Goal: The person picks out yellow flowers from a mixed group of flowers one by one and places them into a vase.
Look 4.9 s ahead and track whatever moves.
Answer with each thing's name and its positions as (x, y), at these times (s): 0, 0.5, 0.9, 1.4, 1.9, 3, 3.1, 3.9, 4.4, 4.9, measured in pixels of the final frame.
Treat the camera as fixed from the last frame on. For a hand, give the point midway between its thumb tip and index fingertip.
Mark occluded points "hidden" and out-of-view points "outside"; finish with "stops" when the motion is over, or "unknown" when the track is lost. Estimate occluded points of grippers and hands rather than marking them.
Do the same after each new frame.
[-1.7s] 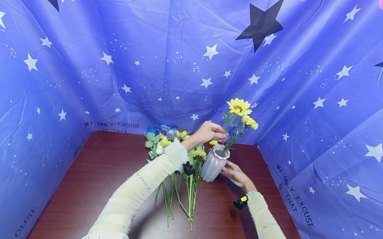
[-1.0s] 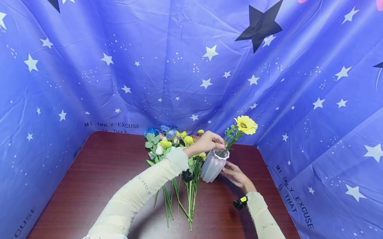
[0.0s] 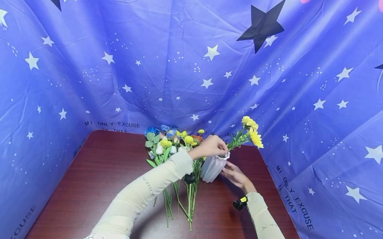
yellow daisy with leafy stem: (245, 139) (247, 145) (246, 147) (247, 153) stops
left hand: (232, 154) (233, 155) (233, 156) (233, 156) (232, 156) (233, 154) (234, 153) (222, 140) (209, 144) (199, 151)

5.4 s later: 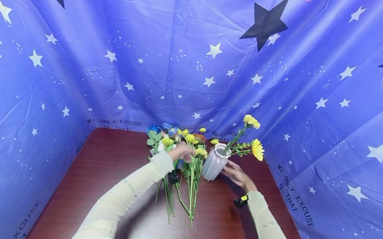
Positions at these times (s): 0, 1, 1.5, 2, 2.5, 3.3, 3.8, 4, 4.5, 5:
yellow poppy sprig with several blooms: (192, 161) (192, 161) (192, 161) (192, 161) (193, 160) (193, 159) (195, 154) (195, 153) (196, 149) (200, 146)
left hand: (197, 154) (197, 165) (195, 164) (197, 170) (198, 173) (198, 172) (200, 169) (200, 167) (201, 163) (203, 162)

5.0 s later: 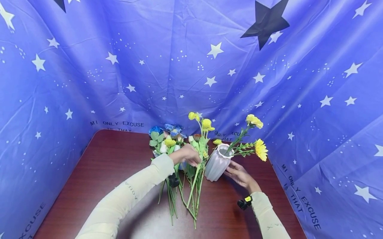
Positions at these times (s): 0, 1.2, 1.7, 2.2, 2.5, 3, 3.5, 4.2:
yellow poppy sprig with several blooms: (202, 146) (206, 142) (208, 132) (209, 122) (210, 118) (211, 113) (213, 110) (216, 107)
left hand: (206, 163) (201, 159) (204, 149) (206, 141) (208, 137) (212, 133) (215, 131) (219, 129)

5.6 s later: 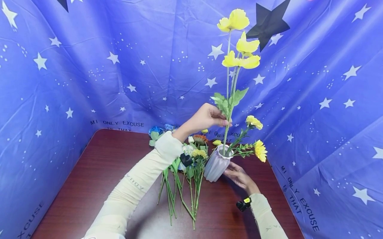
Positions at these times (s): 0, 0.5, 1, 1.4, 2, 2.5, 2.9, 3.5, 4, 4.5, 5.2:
yellow poppy sprig with several blooms: (231, 101) (230, 105) (227, 110) (226, 112) (228, 118) (231, 124) (230, 129) (230, 132) stops
left hand: (234, 122) (234, 123) (232, 127) (230, 129) (230, 136) (230, 141) (230, 145) stops

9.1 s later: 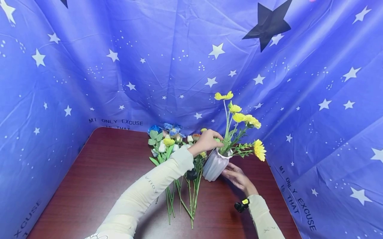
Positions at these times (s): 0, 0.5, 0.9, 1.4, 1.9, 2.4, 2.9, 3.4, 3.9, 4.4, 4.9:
left hand: (229, 144) (229, 144) (228, 142) (221, 138) (211, 149) (204, 163) (204, 175) (203, 182) (202, 186) (202, 187) (203, 190)

